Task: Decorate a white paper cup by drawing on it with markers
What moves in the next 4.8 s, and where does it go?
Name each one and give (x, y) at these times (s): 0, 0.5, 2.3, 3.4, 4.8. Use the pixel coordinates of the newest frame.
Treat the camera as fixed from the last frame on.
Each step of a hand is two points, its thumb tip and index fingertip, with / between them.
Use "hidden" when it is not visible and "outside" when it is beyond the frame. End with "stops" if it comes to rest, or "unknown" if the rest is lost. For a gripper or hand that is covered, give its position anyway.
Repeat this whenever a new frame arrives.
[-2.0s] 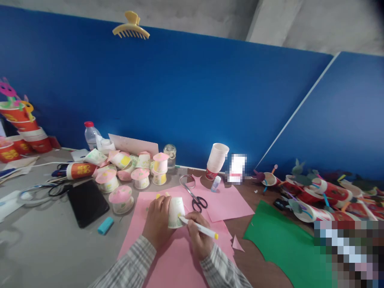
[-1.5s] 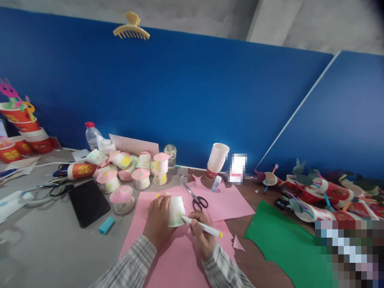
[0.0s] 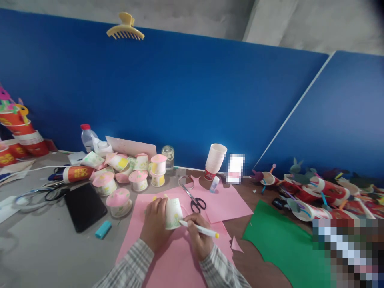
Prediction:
white marker with yellow end: (199, 229) (200, 228) (201, 227) (196, 230) (205, 223)
right hand: (190, 221)/(185, 225) (191, 221)/(185, 225) (191, 221)/(186, 224) (186, 223)/(180, 227) (197, 213)/(192, 205)

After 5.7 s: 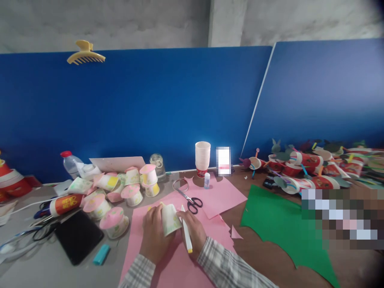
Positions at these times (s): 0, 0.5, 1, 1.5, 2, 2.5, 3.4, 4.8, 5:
white marker with yellow end: (186, 232) (192, 229) (199, 226) (194, 226) (194, 226) (194, 228) stops

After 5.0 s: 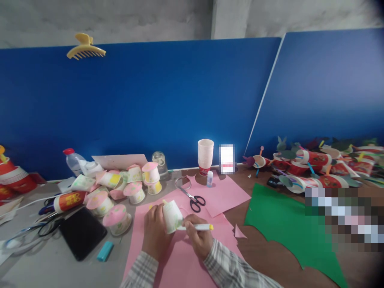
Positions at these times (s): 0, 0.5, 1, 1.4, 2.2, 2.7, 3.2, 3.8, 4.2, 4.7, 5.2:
right hand: (187, 221)/(182, 229) (187, 220)/(183, 227) (186, 219)/(182, 226) (186, 220)/(182, 226) (186, 220)/(183, 227) (191, 215)/(185, 220) stops

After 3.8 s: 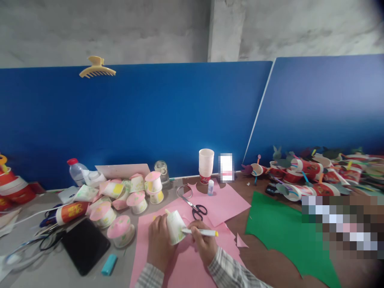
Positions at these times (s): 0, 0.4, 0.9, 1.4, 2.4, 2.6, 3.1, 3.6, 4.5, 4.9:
right hand: (193, 227)/(188, 231) (192, 226)/(188, 229) (192, 226)/(188, 228) (192, 226)/(188, 228) (193, 227)/(188, 229) (193, 227)/(189, 230) (191, 230)/(187, 230) (192, 229)/(187, 231) (193, 227)/(189, 230) (197, 226)/(192, 221)

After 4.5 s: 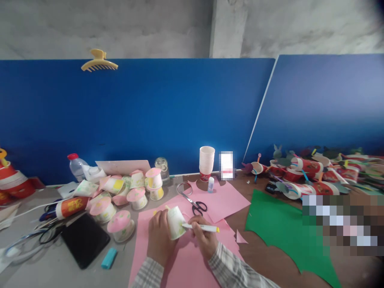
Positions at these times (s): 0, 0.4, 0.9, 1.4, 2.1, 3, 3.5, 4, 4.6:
right hand: (193, 222)/(189, 225) (197, 221)/(192, 216) (196, 223)/(190, 216) (195, 225)/(189, 218) unknown

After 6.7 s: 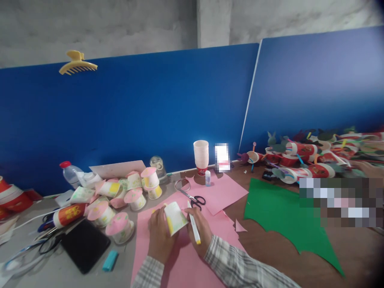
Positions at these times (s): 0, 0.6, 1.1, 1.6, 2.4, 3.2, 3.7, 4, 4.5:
right hand: (190, 222)/(183, 211) (190, 224)/(182, 212) (192, 225)/(187, 213) (192, 223)/(185, 215) (191, 220)/(187, 221) (191, 223)/(187, 225) (192, 218)/(188, 221) stops

